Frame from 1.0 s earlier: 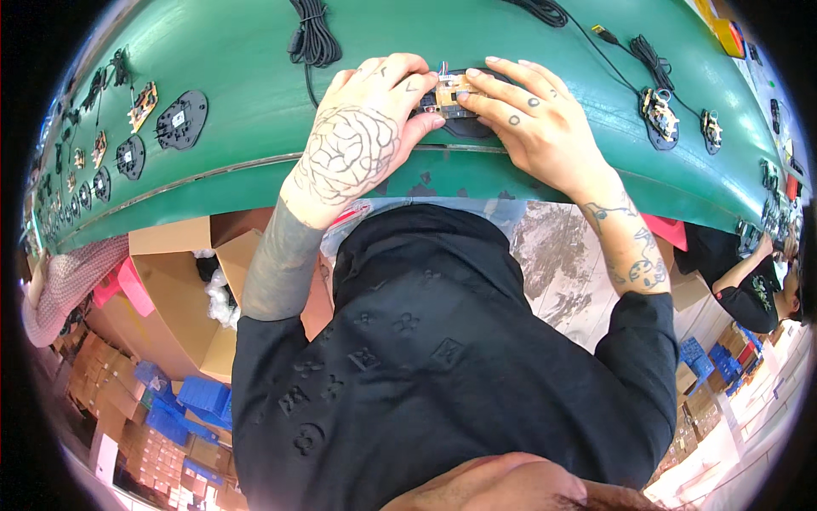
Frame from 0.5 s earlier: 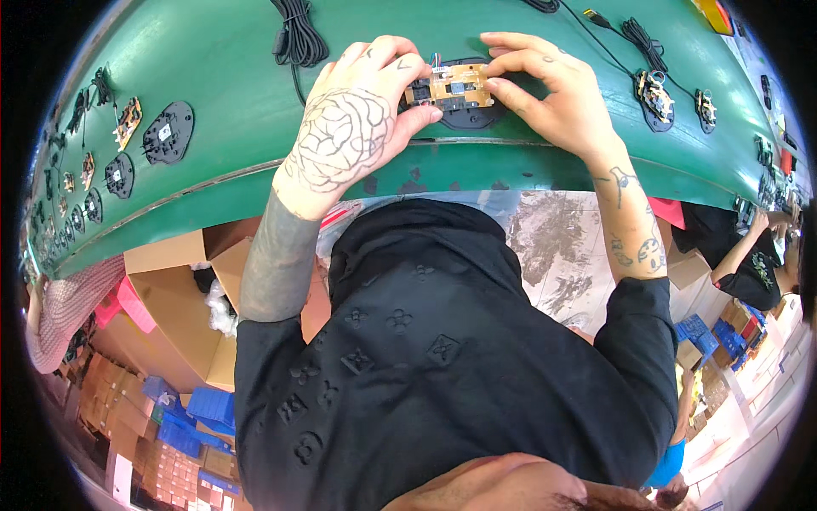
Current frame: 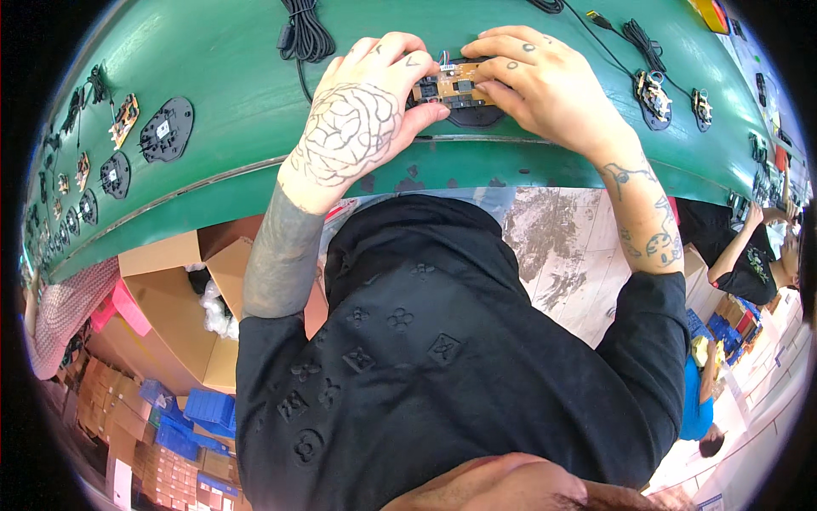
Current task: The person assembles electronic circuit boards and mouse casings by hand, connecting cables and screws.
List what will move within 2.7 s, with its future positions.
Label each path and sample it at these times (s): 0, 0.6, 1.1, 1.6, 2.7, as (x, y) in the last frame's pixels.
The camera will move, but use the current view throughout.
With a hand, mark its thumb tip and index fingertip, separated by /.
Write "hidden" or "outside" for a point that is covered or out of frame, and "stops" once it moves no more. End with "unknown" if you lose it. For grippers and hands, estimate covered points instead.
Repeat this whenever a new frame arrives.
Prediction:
tan mouse circuit board: (454, 86) (461, 89) (468, 85) (471, 83) (448, 84)
black mouse base plate: (467, 101) (475, 104) (482, 102) (484, 99) (463, 99)
left hand: (436, 111)/(427, 72) (446, 111)/(434, 73) (446, 110)/(440, 71) (445, 113)/(443, 72) (389, 96)/(386, 85)
right hand: (489, 87)/(485, 75) (492, 89)/(488, 78) (492, 94)/(480, 56) (493, 106)/(478, 59) (483, 83)/(482, 71)

